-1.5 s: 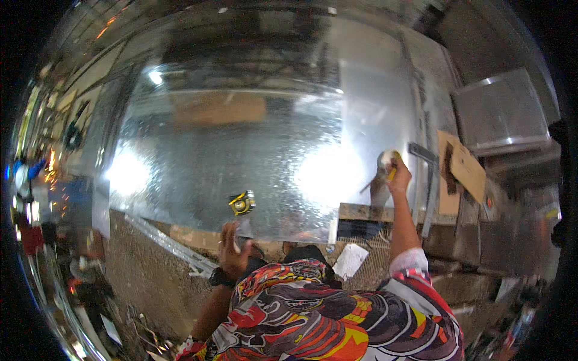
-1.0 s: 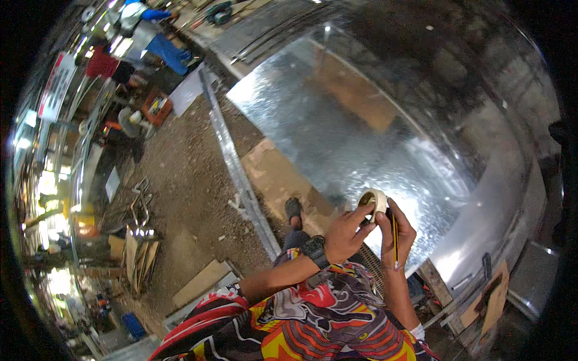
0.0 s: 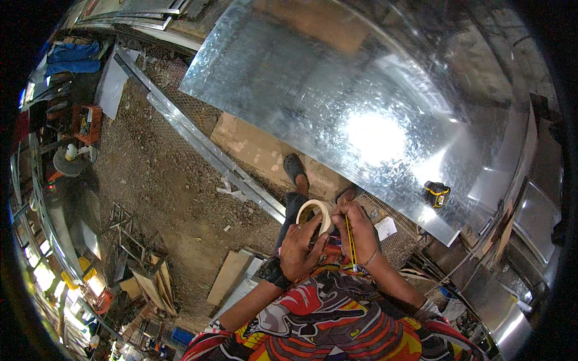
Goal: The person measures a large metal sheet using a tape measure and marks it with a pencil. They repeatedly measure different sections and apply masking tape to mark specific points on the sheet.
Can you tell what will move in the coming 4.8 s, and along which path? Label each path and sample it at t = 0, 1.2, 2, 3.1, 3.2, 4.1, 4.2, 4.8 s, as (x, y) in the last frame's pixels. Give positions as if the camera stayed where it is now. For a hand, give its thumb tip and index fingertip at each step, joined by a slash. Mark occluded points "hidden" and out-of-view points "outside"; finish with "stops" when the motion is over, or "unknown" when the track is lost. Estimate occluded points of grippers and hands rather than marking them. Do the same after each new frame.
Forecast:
roll of masking tape: (313, 218) (307, 228) (274, 192) (283, 231) (294, 235) (291, 236) (288, 232) (295, 226)
yellow pencil: (351, 242) (344, 244) (286, 219) (316, 239) (326, 239) (321, 248) (315, 244) (322, 236)
left hand: (324, 237)/(319, 213) (321, 238)/(312, 221) (275, 202)/(276, 192) (301, 220)/(301, 216) (311, 223)/(310, 220) (310, 222)/(302, 221) (308, 218)/(303, 216) (312, 206)/(307, 209)
right hand: (335, 216)/(339, 213) (327, 225)/(331, 219) (283, 202)/(292, 197) (309, 219)/(315, 213) (316, 223)/(322, 217) (318, 221)/(323, 217) (315, 216)/(320, 214) (324, 208)/(330, 205)

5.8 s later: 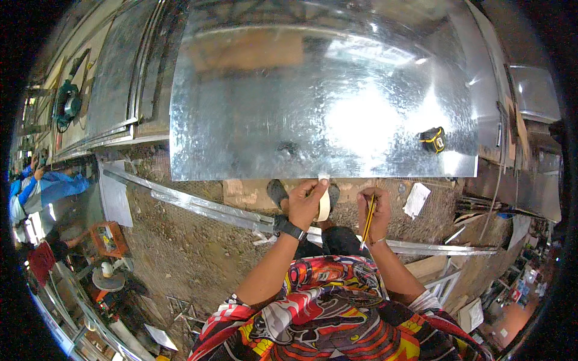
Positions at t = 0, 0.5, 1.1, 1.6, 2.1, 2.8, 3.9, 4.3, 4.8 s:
roll of masking tape: (322, 202) (319, 200) (309, 179) (317, 185) stops
yellow and black tape measure: (433, 140) (433, 140) (433, 140) (425, 148) (400, 224) (389, 223) (314, 173) (326, 174) (335, 176)
yellow pencil: (368, 221) (377, 232) (425, 200) (429, 151) (432, 219) (425, 222) (457, 176) (461, 185) (464, 183)
left hand: (326, 181)/(325, 188) (321, 176)/(319, 183) (319, 178)/(304, 172) (337, 206)/(318, 193) (411, 205)/(405, 203) (393, 226)/(380, 219) (312, 174)/(290, 167) (310, 177)/(289, 177) (315, 175)/(296, 178)
right hand: (360, 196)/(365, 192) (372, 207)/(378, 207) (423, 177)/(430, 173) (416, 146)/(425, 134) (412, 218)/(415, 208) (409, 223)/(412, 215) (451, 166)/(457, 169) (454, 170)/(460, 173) (459, 172)/(464, 175)

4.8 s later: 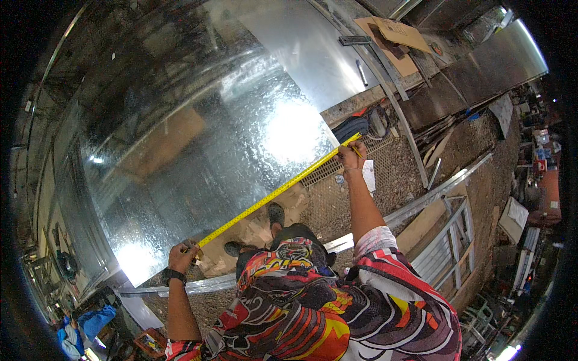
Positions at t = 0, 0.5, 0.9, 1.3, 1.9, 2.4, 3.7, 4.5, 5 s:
yellow and black tape measure: (191, 249) (190, 251) (189, 254) (184, 252) (191, 248) (188, 249) (190, 252) (176, 261) (183, 253)
yellow pencil: (356, 152) (356, 152) hidden hidden hidden hidden hidden (360, 156) (353, 165)
left hand: (198, 247)/(191, 254) (196, 250)/(190, 256) (195, 256)/(188, 257) (185, 258)/(179, 257) (185, 252)/(174, 253) (185, 252)/(173, 252) (183, 256)/(173, 255) (175, 265)/(170, 270) (168, 270)/(160, 277)
right hand: (340, 146)/(350, 144) (339, 147)/(348, 144) (353, 140)/(356, 139) (363, 125)/(364, 125) (365, 127)/(364, 130) (363, 123)/(363, 127) (360, 122)/(360, 121) (339, 148)/(348, 145) (334, 153)/(343, 151)

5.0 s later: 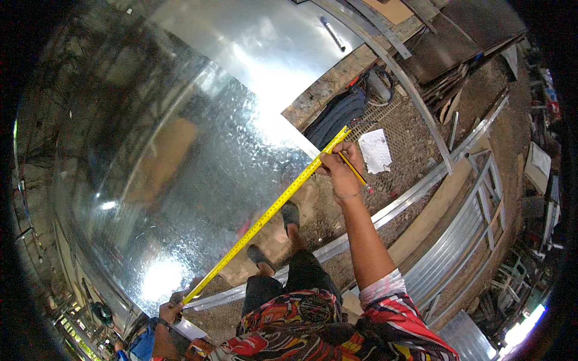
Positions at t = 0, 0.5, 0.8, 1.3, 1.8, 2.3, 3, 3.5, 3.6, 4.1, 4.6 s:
yellow and black tape measure: (177, 308) (175, 305) (174, 307) (190, 298) (191, 287) (191, 287) (189, 289) (189, 289) (189, 290) (223, 343) (239, 345)
yellow pencil: (352, 168) (352, 173) (357, 170) (390, 129) (299, 209) (209, 279) (203, 284) (208, 285) (207, 287) (233, 306) (200, 279)
left hand: (182, 304)/(178, 311) (183, 306)/(179, 311) (186, 307)/(179, 314) (197, 296)/(192, 299) (193, 287)/(187, 282) (189, 289)/(182, 281) (191, 284)/(188, 279) (190, 285)/(186, 280) (189, 285)/(185, 281) (226, 340)/(224, 342) (243, 343)/(241, 347)
right hand: (324, 155)/(335, 150) (325, 158)/(335, 153) (330, 156)/(339, 151) (358, 126)/(365, 119) (326, 148)/(327, 137) (198, 279)/(198, 277) (192, 284)/(199, 284) (196, 283)/(191, 278) (200, 285)/(191, 280) (221, 304)/(219, 295) (196, 289)/(202, 283)

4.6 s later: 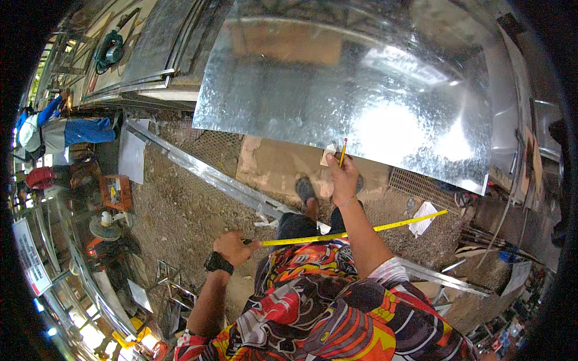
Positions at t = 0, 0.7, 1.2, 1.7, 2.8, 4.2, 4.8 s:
roll of masking tape: (328, 157) (345, 175) (353, 173) (349, 162) (355, 166) stops
yellow and black tape measure: (246, 244) (249, 241) (253, 237) (250, 228) (328, 139) (310, 142) (331, 141)
yellow pencil: (343, 153) (366, 171) (374, 155) (374, 151) hidden (464, 197) (468, 193)
left hand: (260, 246)/(242, 246) (263, 244)/(244, 244) (266, 241)/(249, 240) (265, 233)/(244, 229) (295, 138)/(277, 138) (258, 143)/(239, 144) (256, 140)/(237, 139)
right hand: (327, 154)/(328, 156) (356, 164)/(355, 165) (367, 148)/(361, 158) (364, 152)/(363, 157) (473, 197)/(471, 197) (457, 193)/(456, 196) (461, 189)/(460, 191)

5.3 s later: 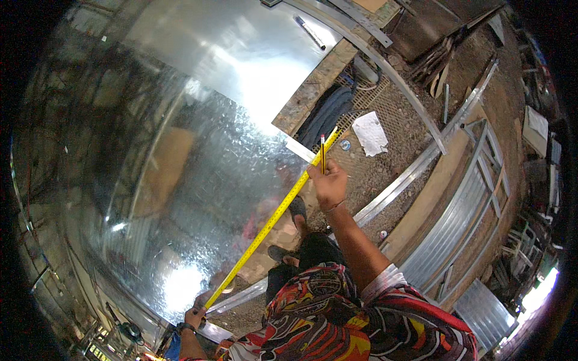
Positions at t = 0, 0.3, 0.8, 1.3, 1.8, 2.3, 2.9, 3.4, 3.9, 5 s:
yellow and black tape measure: (200, 316) (200, 314) (206, 306) (224, 287) (225, 282) (224, 282) (221, 275) (211, 299) (212, 292) (210, 298)
yellow pencil: (322, 154) (325, 152) hidden hidden hidden hidden hidden (306, 204) (216, 284) (220, 284)
left hand: (207, 308)/(201, 316) (208, 307)/(203, 313) (213, 299)/(207, 293) (216, 297)/(211, 295) (217, 292)/(213, 293) (216, 295)/(212, 295) (212, 295)/(208, 292) (208, 300)/(206, 296) (210, 294)/(207, 289) (207, 301)/(205, 295)
right hand: (309, 167)/(312, 168) (310, 163)/(313, 165) (340, 136)/(343, 139) (345, 101)/(347, 105) (344, 100)/(345, 105) (334, 111)/(336, 116) (335, 107)/(335, 117) (302, 188)/(296, 195) (213, 286)/(213, 284) (213, 287)/(219, 287)

